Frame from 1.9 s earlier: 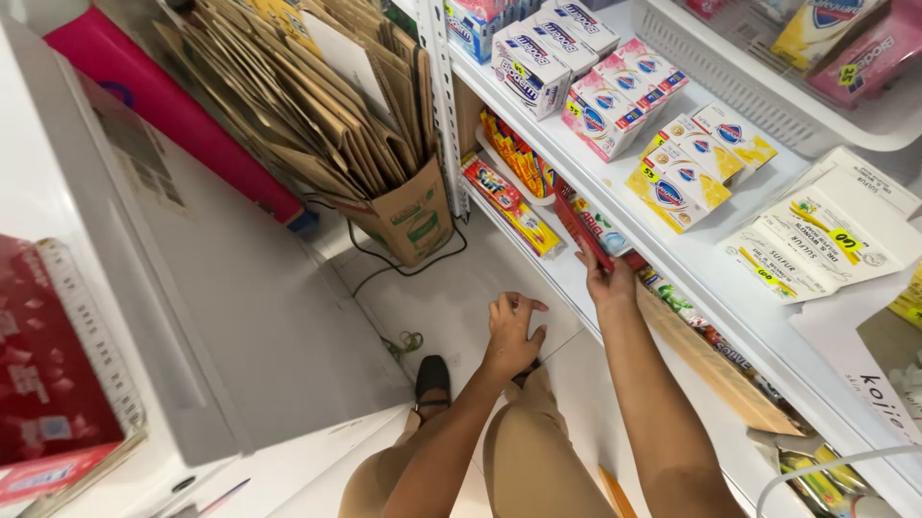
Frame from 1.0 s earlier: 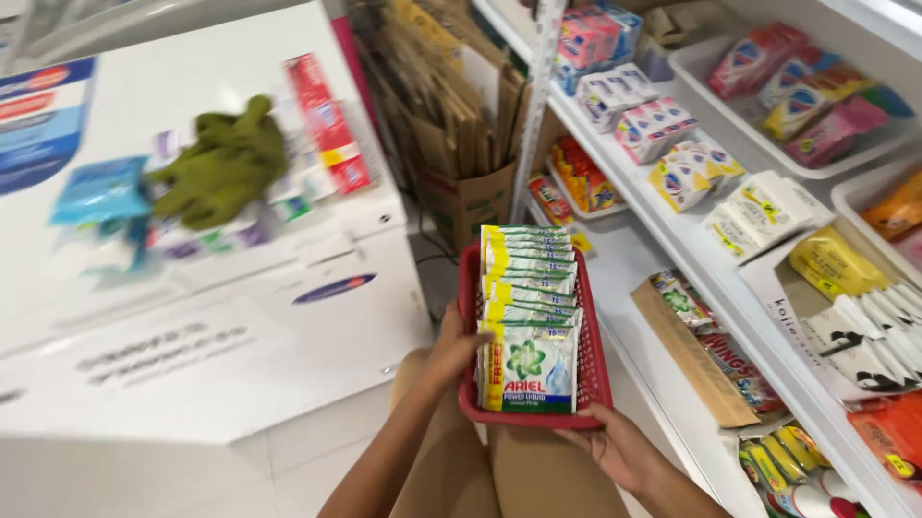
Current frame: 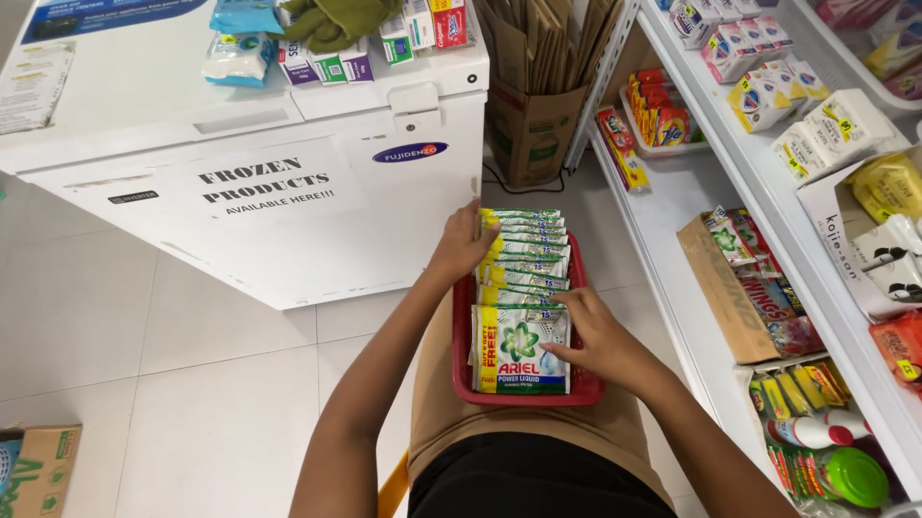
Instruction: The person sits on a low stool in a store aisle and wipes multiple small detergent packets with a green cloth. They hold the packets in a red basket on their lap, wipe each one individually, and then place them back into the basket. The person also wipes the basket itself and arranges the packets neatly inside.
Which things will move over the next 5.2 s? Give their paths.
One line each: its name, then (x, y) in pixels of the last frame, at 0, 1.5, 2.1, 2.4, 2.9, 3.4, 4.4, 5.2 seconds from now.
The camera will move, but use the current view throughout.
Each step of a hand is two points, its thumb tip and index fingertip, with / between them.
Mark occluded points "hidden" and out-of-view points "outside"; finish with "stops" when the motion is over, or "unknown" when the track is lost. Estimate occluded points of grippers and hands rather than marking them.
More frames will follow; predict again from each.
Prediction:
red plastic basket: (524, 319) (492, 306) (492, 306) (492, 306) (492, 306) (490, 308) (572, 164) (491, 236)
stack of Ariel detergent packets: (521, 302) (510, 364) (506, 342) (497, 362) (493, 384) (496, 401) (518, 380) (520, 378)
left hand: (500, 225)/(478, 203) (513, 308)/(511, 306) (515, 335)/(517, 336) (513, 325)/(515, 329) (506, 336)/(509, 346) (521, 353)/(527, 349) (533, 311)/(524, 307) (419, 217)/(422, 204)
right hand: (548, 349)/(551, 299) (578, 414)/(551, 340) (526, 383)/(542, 296) (521, 412)/(531, 333) (559, 446)/(529, 353) (539, 295)/(544, 287) (622, 183)/(635, 178) (534, 219)/(534, 202)

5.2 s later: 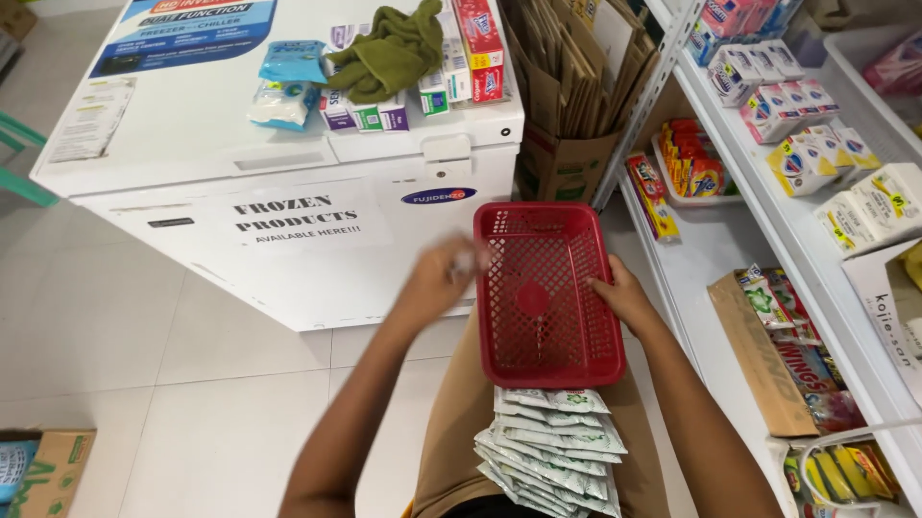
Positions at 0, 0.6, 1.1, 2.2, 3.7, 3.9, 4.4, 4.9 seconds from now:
red plastic basket: (545, 295) (544, 287) (560, 283) (575, 275) (542, 292) (544, 291) (546, 291) (546, 300)
green cloth: (385, 55) (373, 2) (559, 279) (562, 234) (632, 317) (645, 356) (649, 429) (676, 356)
Ariel detergent packet: hidden hidden hidden hidden (591, 389) (591, 389) (589, 387) (618, 370)
left hand: (479, 272)/(485, 260) outside (527, 275)/(487, 235) (524, 272)/(518, 260) (501, 275)/(480, 261) (497, 275)/(469, 256) (505, 309)/(494, 278) (521, 307)/(565, 317)
right hand: (589, 282)/(591, 264) (595, 273)/(593, 257) (605, 268)/(606, 264) (571, 272)/(556, 236) (629, 312)/(637, 314) (647, 348)/(644, 333) (640, 425)/(618, 397) (673, 330)/(667, 326)

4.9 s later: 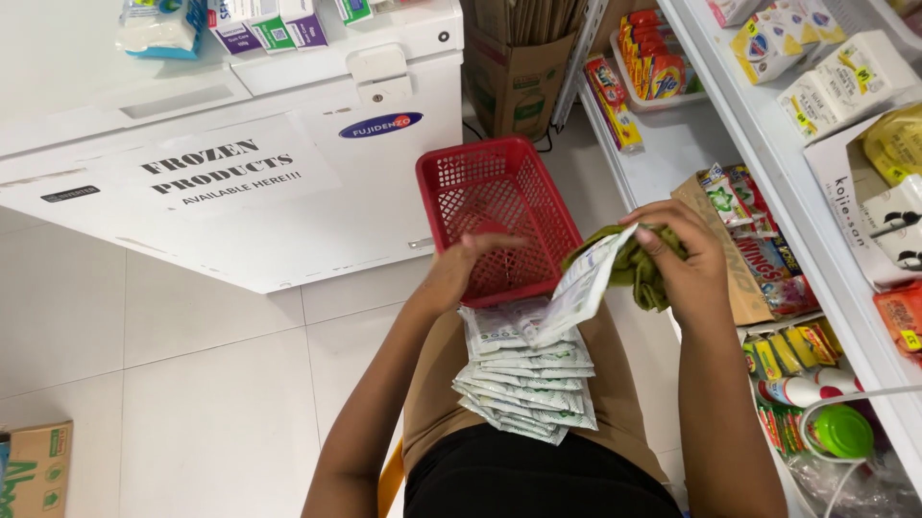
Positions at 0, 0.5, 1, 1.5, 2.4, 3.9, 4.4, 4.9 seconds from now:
red plastic basket: (497, 223) (497, 223) (497, 223) (497, 223) (497, 223) (468, 229) (441, 236) (420, 235)
green cloth: (637, 262) (561, 190) (496, 215) (566, 190) (563, 265) (530, 161) (478, 158) (501, 170)
Ariel detergent packet: (582, 285) (484, 205) (494, 175) (492, 216) (522, 243) (465, 165) (428, 172) (419, 163)
left hand: (475, 232)/(525, 238) (474, 220)/(480, 223) (486, 220)/(498, 216) (463, 215)/(477, 220) (526, 251)/(501, 241) (510, 319)/(515, 299) (476, 328)/(477, 308) (474, 322)/(480, 291)
right hand: (632, 235)/(626, 233) (578, 158)/(585, 135) (492, 244)/(477, 210) (567, 149)/(591, 172) (586, 210)/(533, 216) (524, 151)/(549, 125) (470, 154)/(479, 137) (499, 153)/(504, 125)

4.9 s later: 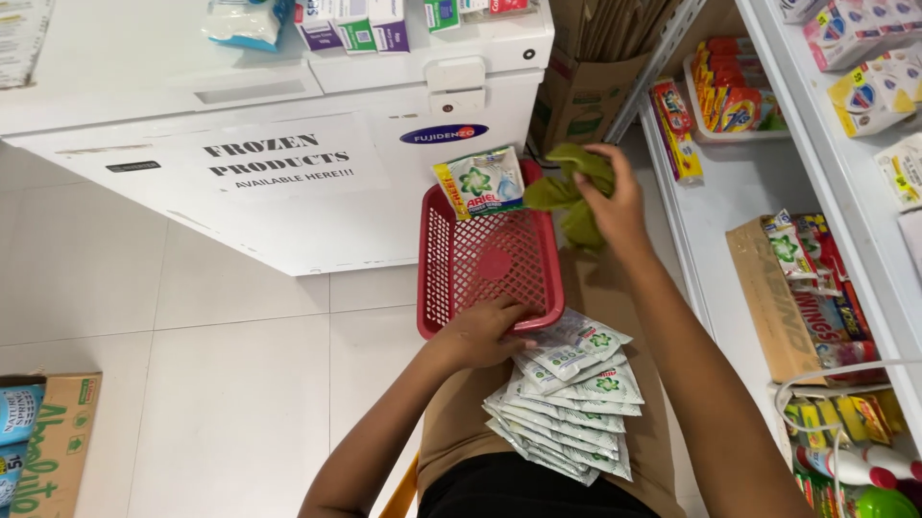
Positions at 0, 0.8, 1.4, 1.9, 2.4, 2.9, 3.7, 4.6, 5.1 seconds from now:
red plastic basket: (490, 256) (507, 256) (511, 262) (511, 262) (511, 262) (511, 262) (511, 262) (504, 258) (512, 258)
green cloth: (573, 194) (622, 345) (677, 374) (679, 298) (558, 297) (570, 278) (556, 294) (564, 324) (565, 327)
Ariel detergent packet: (579, 345) (571, 352) (617, 356) (609, 314) (531, 269) (544, 263) (526, 288) (492, 209) (506, 188)
left hand: (523, 348)/(531, 315) (520, 345)/(554, 321) (577, 319)/(586, 300) (568, 310)/(576, 303) (529, 270)/(540, 259) (510, 249)/(547, 245) (491, 235)/(525, 220) (504, 168)/(446, 167) (480, 189)/(453, 174)
right hand: (575, 177)/(585, 149) (644, 357)/(610, 331) (667, 372)/(655, 353) (666, 297)/(669, 270) (571, 217)/(558, 178) (574, 201)/(583, 182) (536, 220)/(541, 194) (528, 278)/(522, 251) (553, 284)/(537, 243)

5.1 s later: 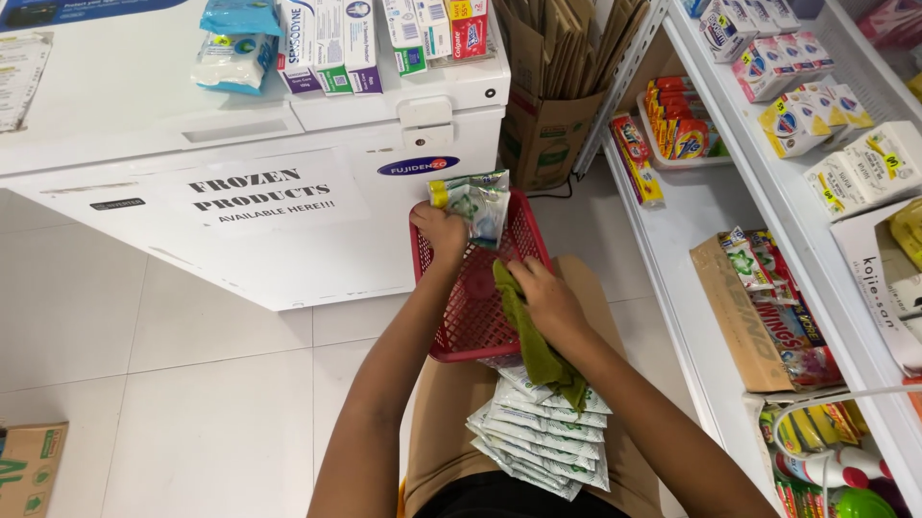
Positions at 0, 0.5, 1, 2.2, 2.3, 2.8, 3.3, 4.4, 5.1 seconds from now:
red plastic basket: (483, 279) (482, 276) (472, 279) (464, 296) stops
green cloth: (537, 342) (543, 308) (640, 299) (591, 348) (573, 324) (538, 252) (564, 289) (536, 312) (499, 352)
Ariel detergent packet: (473, 213) (473, 207) (447, 263) stops
Ariel detergent packet: hidden hidden (535, 370) (543, 314) (532, 312) (522, 317) (520, 319) (538, 267) (524, 289)
left hand: (452, 217)/(426, 203) (465, 219)/(429, 182) (525, 321)/(525, 310) (462, 282)/(540, 283) (520, 302)/(537, 296) (504, 286)/(539, 292) (506, 285)/(545, 290) (504, 267)/(517, 253) (485, 257)/(522, 250)
right hand: (524, 302)/(505, 264) (520, 286)/(523, 256) (594, 287)/(586, 290) (549, 284)/(559, 282) (537, 266)/(543, 251) (548, 269)/(529, 237) (534, 284)/(518, 254) (510, 295)/(530, 263) (488, 330)/(496, 325)

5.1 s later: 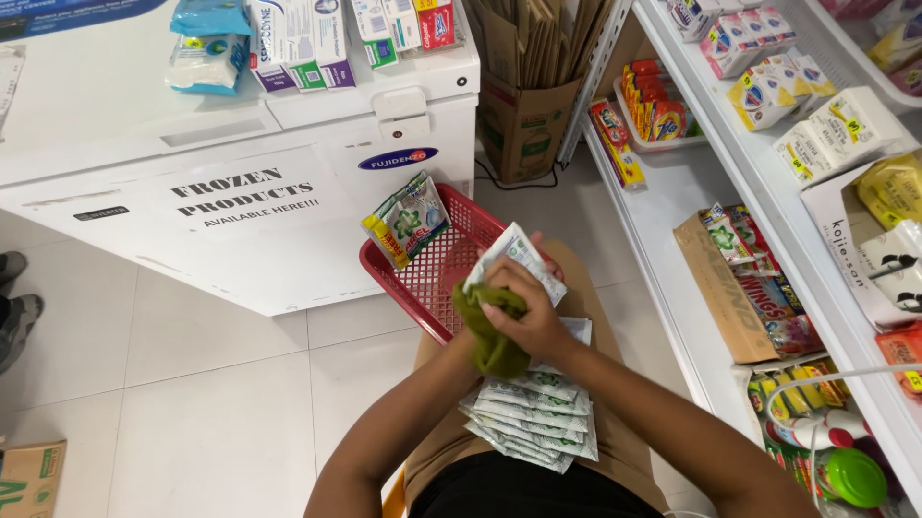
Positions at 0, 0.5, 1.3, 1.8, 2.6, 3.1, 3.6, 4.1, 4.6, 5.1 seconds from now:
red plastic basket: (449, 270) (449, 270) (472, 279) (470, 265) (471, 268) (472, 261) (476, 265) (492, 279) (505, 278) (505, 278)
green cloth: (493, 328) (615, 327) (589, 372) (613, 362) (585, 376) (612, 397) (613, 393) (595, 337) (577, 291) (547, 235)
Ariel detergent packet: (516, 270) (496, 304) (453, 210) (464, 198) (461, 206) stops
Ariel detergent packet: hidden hidden hidden hidden hidden (537, 340) (525, 343) (530, 303) (510, 263) (490, 259)
left hand: (476, 241)/(513, 234) (474, 231)/(502, 220) (440, 212)/(407, 215) (432, 198)/(412, 186) (418, 214)/(394, 191) (414, 243)/(408, 215) (414, 252)/(415, 225) (464, 253)/(442, 226) (493, 260)/(498, 258) (481, 250)/(489, 246)
right hand: (481, 307)/(489, 303) (570, 267)/(556, 257) (555, 338)/(538, 329) (521, 339)/(533, 332) (534, 336)/(529, 329) (573, 367)/(582, 358) (583, 347)/(571, 342) (592, 300)/(577, 287) (553, 244)/(546, 231) (496, 210)/(503, 181)

